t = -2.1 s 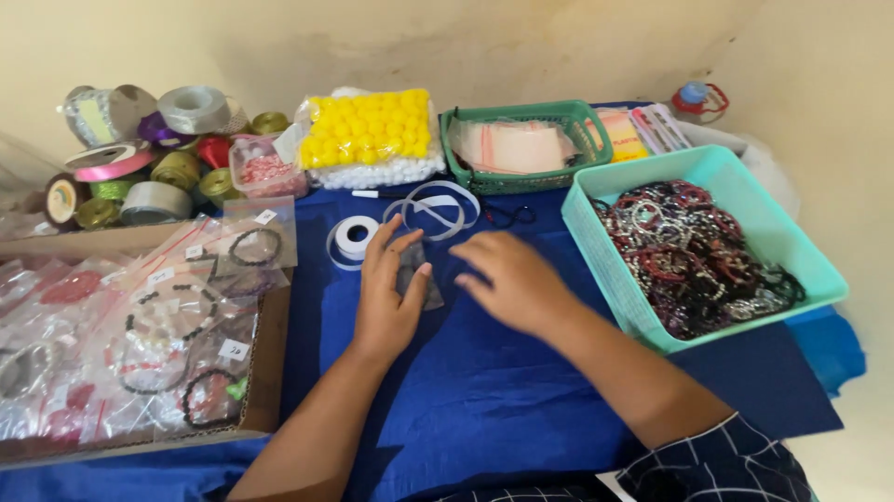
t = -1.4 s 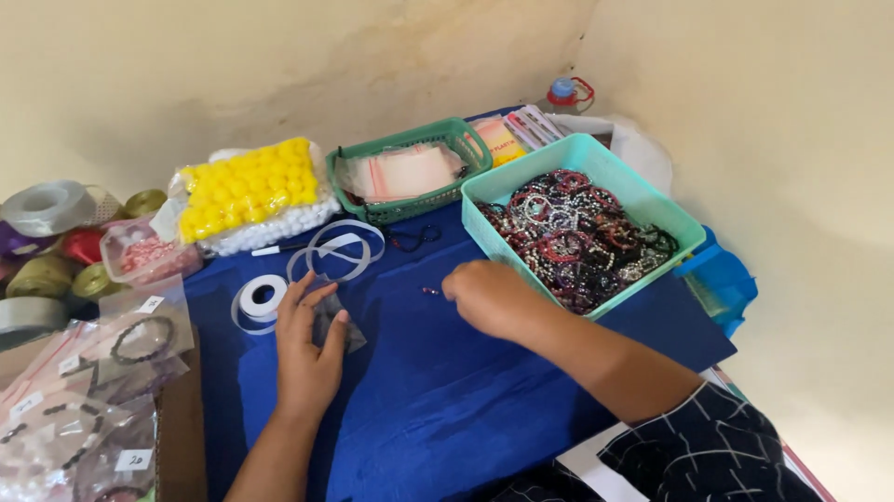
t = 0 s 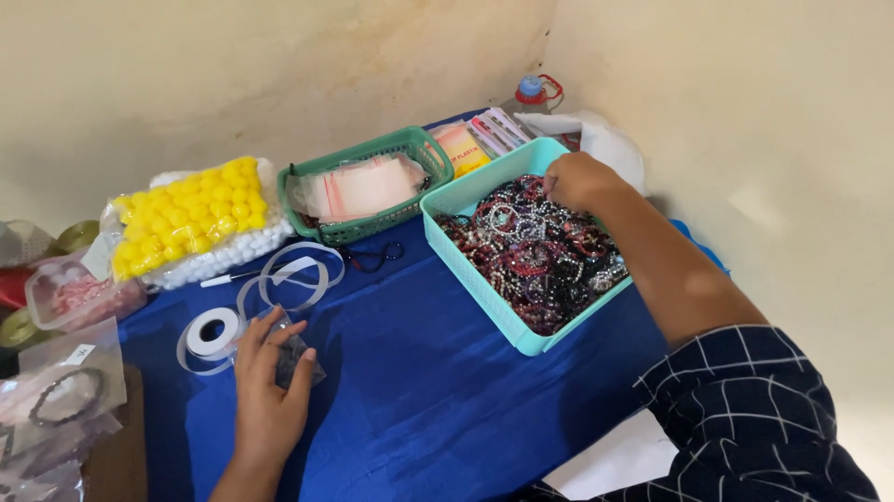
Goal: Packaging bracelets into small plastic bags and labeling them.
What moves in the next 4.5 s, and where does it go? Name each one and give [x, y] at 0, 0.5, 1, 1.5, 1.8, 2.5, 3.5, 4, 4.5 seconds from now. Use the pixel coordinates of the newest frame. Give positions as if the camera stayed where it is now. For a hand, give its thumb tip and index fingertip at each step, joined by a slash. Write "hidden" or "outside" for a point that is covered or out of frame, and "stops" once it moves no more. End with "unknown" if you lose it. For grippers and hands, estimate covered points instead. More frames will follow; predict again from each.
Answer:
red beaded bracelet: hidden hidden [539, 175] [397, 288] [304, 423] [207, 438] stops
small clear zip bag: hidden hidden hidden hidden hidden hidden [372, 183] [299, 344] [329, 387]
left hand: [311, 355]/[302, 327] [312, 356]/[304, 331] [312, 355]/[305, 330] [304, 350]/[297, 328] [313, 356]/[301, 329] [316, 360]/[308, 334] [307, 369]/[300, 346] [264, 324]/[319, 312] [326, 360]/[336, 346]
right hand: [552, 199]/[549, 194] [542, 191]/[532, 185] [544, 186]/[542, 180] [438, 250]/[435, 247] [376, 349]/[378, 340] [357, 194]/[358, 197] [366, 162]/[369, 159] [326, 369]/[326, 356] [348, 365]/[340, 333]

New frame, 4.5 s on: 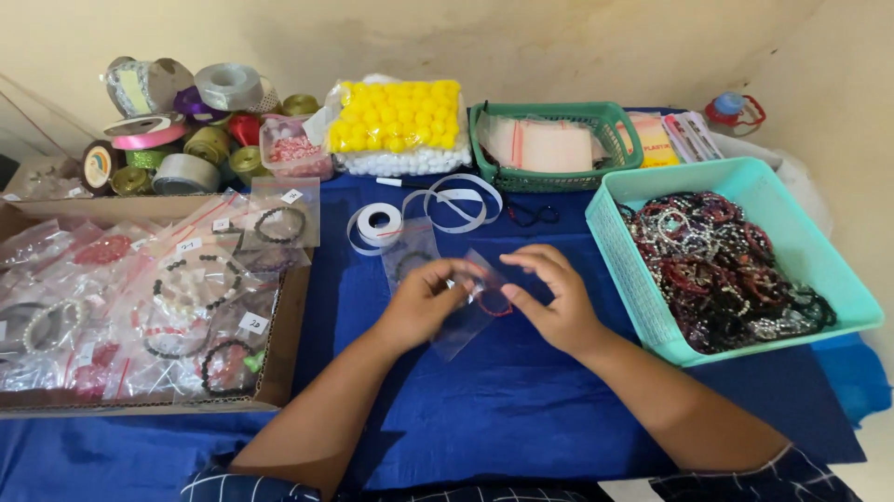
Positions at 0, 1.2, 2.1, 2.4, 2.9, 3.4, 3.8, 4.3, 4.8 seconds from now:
small clear zip bag: [465, 310] [480, 298] [486, 304] [484, 307] [459, 322] [460, 327] [464, 330] [463, 330] [471, 325]
left hand: [471, 286]/[483, 278] [478, 295]/[478, 288] [483, 296]/[479, 296] [475, 302]/[471, 301] [464, 294]/[459, 295] [467, 291]/[462, 294] [471, 293]/[464, 298] [468, 289]/[464, 292] [470, 277]/[478, 280]
right hand: [503, 294]/[506, 265] [497, 300]/[499, 297] [492, 299]/[495, 297] [497, 290]/[505, 282] [484, 330]/[486, 306] [483, 328]/[484, 307] [486, 332]/[481, 325] [482, 338]/[482, 327] [489, 317]/[476, 302]

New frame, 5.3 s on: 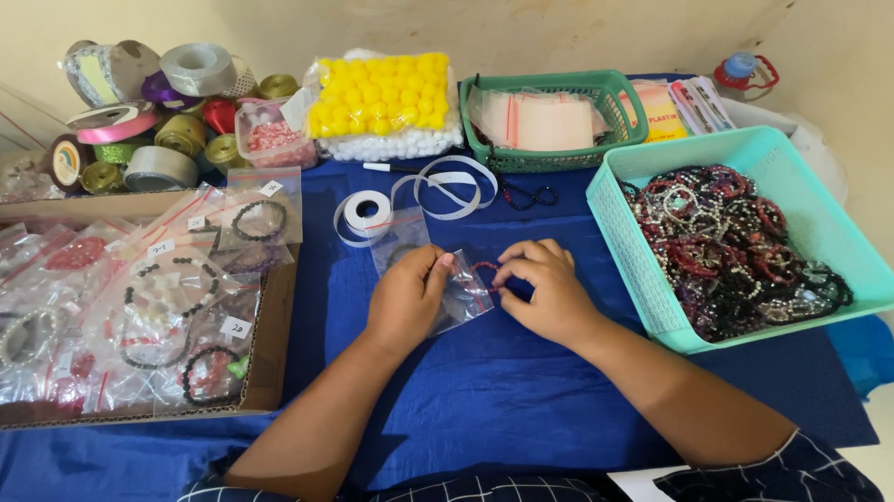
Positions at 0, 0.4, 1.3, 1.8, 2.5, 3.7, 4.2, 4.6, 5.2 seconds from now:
red beaded bracelet: [486, 276] [489, 256] [456, 321] [490, 349] [489, 347] [481, 335] [482, 328] [448, 263] hidden
small clear zip bag: [460, 294] [455, 294] [457, 312] [483, 328] [483, 329] [478, 315] [477, 306] [435, 246] [424, 247]
left hand: [449, 258]/[446, 268] [444, 255]/[442, 266] [449, 265]/[458, 271] [473, 289]/[476, 287] [475, 290]/[478, 285] [470, 280]/[468, 277] [463, 271]/[466, 271] [414, 243]/[401, 205] [489, 313]/[461, 240]
right hand: [503, 296]/[501, 281] [509, 274]/[509, 266] [484, 309]/[480, 297] [499, 288]/[502, 263] [497, 289]/[504, 259] [503, 280]/[515, 252] [510, 273]/[522, 250] [488, 303]/[493, 271] [489, 303]/[490, 275]

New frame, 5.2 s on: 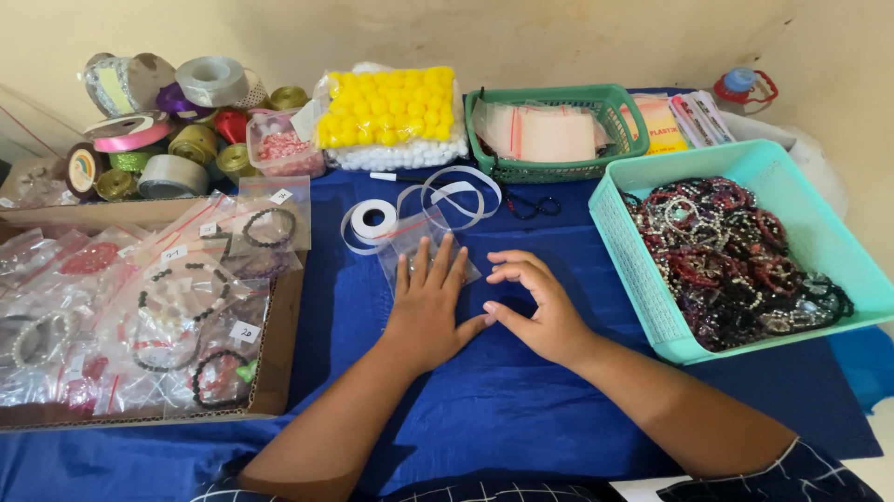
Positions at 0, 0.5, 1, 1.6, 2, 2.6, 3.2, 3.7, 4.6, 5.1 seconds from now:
small clear zip bag: hidden hidden hidden hidden hidden [474, 238] [513, 245] [486, 251] [475, 274] [478, 258]
left hand: [490, 319]/[461, 247] [490, 308]/[464, 241] [482, 301]/[460, 240] [482, 298]/[461, 243] [477, 292]/[463, 244] [478, 287]/[469, 279] [479, 284]/[477, 278] [473, 279]/[470, 276] [472, 281]/[461, 235] [458, 263]/[453, 267]
right hand: [489, 309]/[491, 282] [502, 246]/[505, 225] [506, 138]/[532, 132] [530, 136]/[532, 132] [532, 127]/[534, 127] [481, 286]/[488, 279] [481, 292]/[492, 286] [485, 281]/[491, 283] [504, 267]/[508, 260] [526, 247]/[509, 249]

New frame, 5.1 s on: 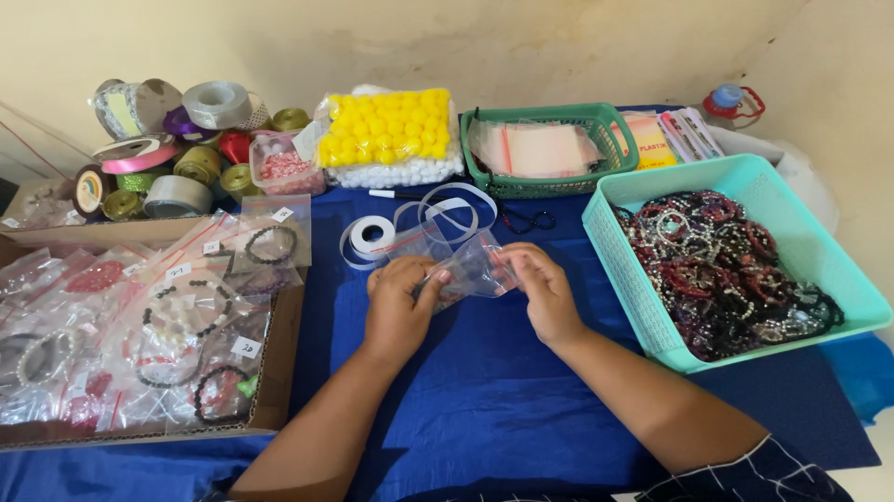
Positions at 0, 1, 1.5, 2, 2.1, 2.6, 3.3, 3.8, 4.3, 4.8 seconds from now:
small clear zip bag: [468, 271] [468, 287] [467, 291] [459, 288] [459, 287] [456, 284] [454, 284] [454, 281] [459, 287] [456, 289]
red and black beaded bracelet: hidden hidden hidden hidden hidden hidden [622, 203] [524, 226] [481, 266] [467, 282]
left hand: [447, 276]/[442, 280] [445, 274]/[440, 295] [479, 325]/[472, 256] [476, 310]/[463, 258] [476, 310]/[462, 256] [471, 305]/[461, 257] [471, 304]/[460, 258] [476, 298]/[457, 251] [483, 307]/[457, 259] [479, 309]/[454, 256]
right hand: [515, 259]/[499, 261] [509, 267]/[501, 263] [476, 305]/[472, 294] [529, 248]/[537, 243] [572, 205]/[576, 198] [613, 225]/[607, 214] [629, 178]/[632, 184] [543, 205]/[545, 204] [494, 253]/[495, 255] [484, 280]/[481, 270]

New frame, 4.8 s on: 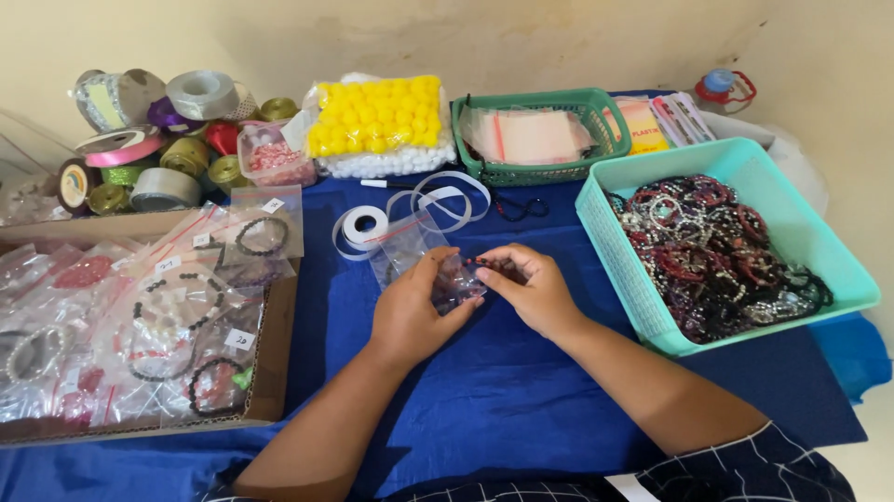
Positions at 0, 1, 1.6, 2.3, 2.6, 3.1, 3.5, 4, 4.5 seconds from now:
small clear zip bag: [455, 283] [481, 294] [474, 310] [476, 318] [475, 318] [482, 322] [479, 326] [470, 302] [480, 308]
red and black beaded bracelet: [467, 276] [482, 292] [477, 325] [476, 332] [477, 332] [482, 336] [479, 339] [472, 318] [482, 319]
left hand: [480, 304]/[453, 250] [475, 310]/[452, 241] [457, 276]/[459, 276] [462, 282]/[465, 281] [461, 282]/[467, 278] [466, 287]/[467, 284] [469, 289]/[468, 287] [447, 269]/[455, 266] [458, 277]/[464, 276]
right hand: [483, 273]/[480, 263] [504, 256]/[498, 249] [490, 271]/[489, 252] [481, 281]/[485, 250] [482, 282]/[484, 248] [482, 282]/[494, 262] [479, 286]/[490, 257] [491, 267]/[505, 242] [487, 273]/[496, 244]

